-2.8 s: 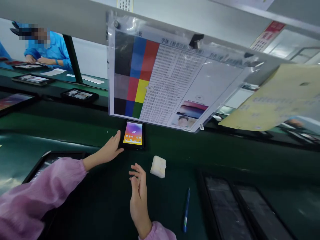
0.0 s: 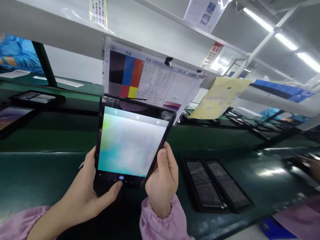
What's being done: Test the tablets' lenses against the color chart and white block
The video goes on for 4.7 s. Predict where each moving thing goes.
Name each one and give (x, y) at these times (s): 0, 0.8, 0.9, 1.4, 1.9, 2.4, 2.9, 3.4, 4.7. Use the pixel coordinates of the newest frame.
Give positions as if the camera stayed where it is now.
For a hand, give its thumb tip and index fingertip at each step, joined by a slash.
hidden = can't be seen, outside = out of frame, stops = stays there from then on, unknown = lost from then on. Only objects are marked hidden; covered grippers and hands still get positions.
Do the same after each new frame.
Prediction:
black tablet: (132, 143) (134, 142) (135, 142) (134, 141) (135, 141) (135, 140) (135, 140) (135, 141) (112, 170)
left hand: (118, 175)/(106, 141) (119, 175)/(110, 146) (119, 175)/(110, 147) (119, 176)/(110, 149) (119, 176)/(110, 148) (119, 176)/(110, 149) (119, 175)/(110, 147) (120, 177)/(111, 146) (86, 182)/(93, 168)
right hand: (164, 148)/(158, 137) (163, 149)/(159, 141) (163, 149)/(158, 141) (164, 150)/(158, 142) (164, 149)/(160, 142) (165, 149)/(158, 138) (165, 149)/(160, 139) (164, 148)/(160, 139) (135, 152)/(130, 149)

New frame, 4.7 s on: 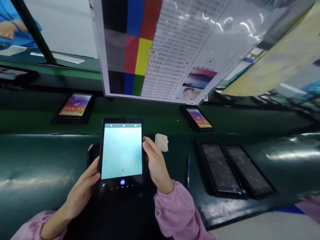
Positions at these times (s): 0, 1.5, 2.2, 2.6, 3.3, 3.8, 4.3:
black tablet: (122, 157) (113, 176) stops
small white block: (162, 142) (143, 145) (143, 144) (153, 141) (158, 141) stops
left hand: (97, 167)/(104, 153) (106, 190)/(96, 163) (105, 195)/(99, 162) (104, 195)/(98, 162) (98, 175)/(96, 163) (100, 182)/(98, 164) (106, 194)/(98, 161)
right hand: (148, 139)/(142, 134) (139, 150)/(147, 145) (139, 150)/(147, 146) (150, 143)/(158, 137) (136, 155)/(132, 154) (139, 151)/(136, 145) (136, 154)/(132, 147)

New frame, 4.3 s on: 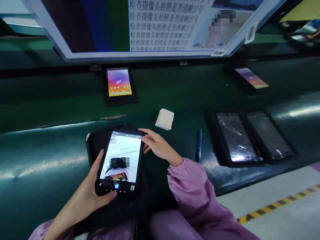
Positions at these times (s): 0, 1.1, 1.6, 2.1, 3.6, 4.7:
black tablet: (121, 162) (117, 170) (117, 172) (118, 171) (115, 174) (115, 174)
left hand: (115, 182)/(100, 150) (99, 179)/(98, 153) (102, 183)/(99, 150) (100, 184)/(94, 155) (104, 182)/(92, 150) (104, 183)/(92, 151)
right hand: (140, 137)/(136, 130) (142, 138)/(135, 127) (143, 139)/(136, 128) (144, 143)/(136, 128) (138, 144)/(131, 131) (138, 144)/(131, 132)

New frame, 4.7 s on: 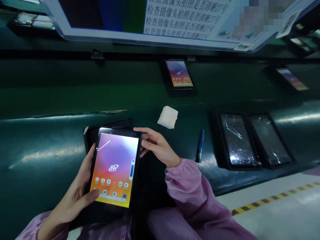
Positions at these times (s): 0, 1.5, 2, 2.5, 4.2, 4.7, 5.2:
black tablet: (179, 74) (179, 74) (233, 72) (235, 73) (82, 165) (93, 118) (105, 154)
black tablet tray: (104, 152) hidden hidden (121, 95) (61, 56) stops
black tablet tray: (179, 77) (179, 77) (223, 82) (221, 83) (116, 141) stops
right hand: (140, 142)/(133, 128) (213, 92)/(220, 87) (217, 86)/(223, 82) (224, 85)/(227, 86) (134, 145)/(136, 124) unknown

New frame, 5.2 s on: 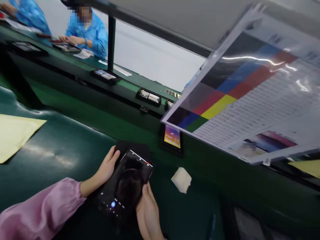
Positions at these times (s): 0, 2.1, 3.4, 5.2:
black tablet: (126, 187) hidden (233, 208) (195, 181)

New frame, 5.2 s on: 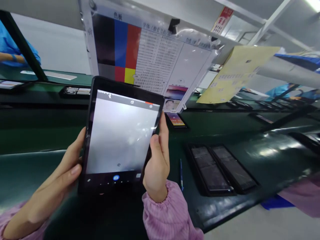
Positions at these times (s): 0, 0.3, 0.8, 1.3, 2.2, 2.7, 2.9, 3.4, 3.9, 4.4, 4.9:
black tablet: (122, 137) (107, 164) (106, 179) (107, 179) (107, 180) (107, 179) (107, 180) (107, 178) (108, 179) (110, 180) (112, 170)
small white block: (151, 150) (151, 150) (151, 150) (140, 148) (130, 146) (129, 146) (129, 146) (129, 146) (140, 148) (144, 151) (144, 151)
right hand: (154, 136)/(161, 113) (140, 142)/(138, 131) (147, 153)/(158, 136) (137, 155)/(143, 144) (131, 147)/(132, 145) (131, 147)/(128, 147) (131, 147)/(128, 146) (131, 147)/(128, 147) (141, 147)/(144, 143) (129, 157)/(130, 147) (128, 160)/(129, 150)

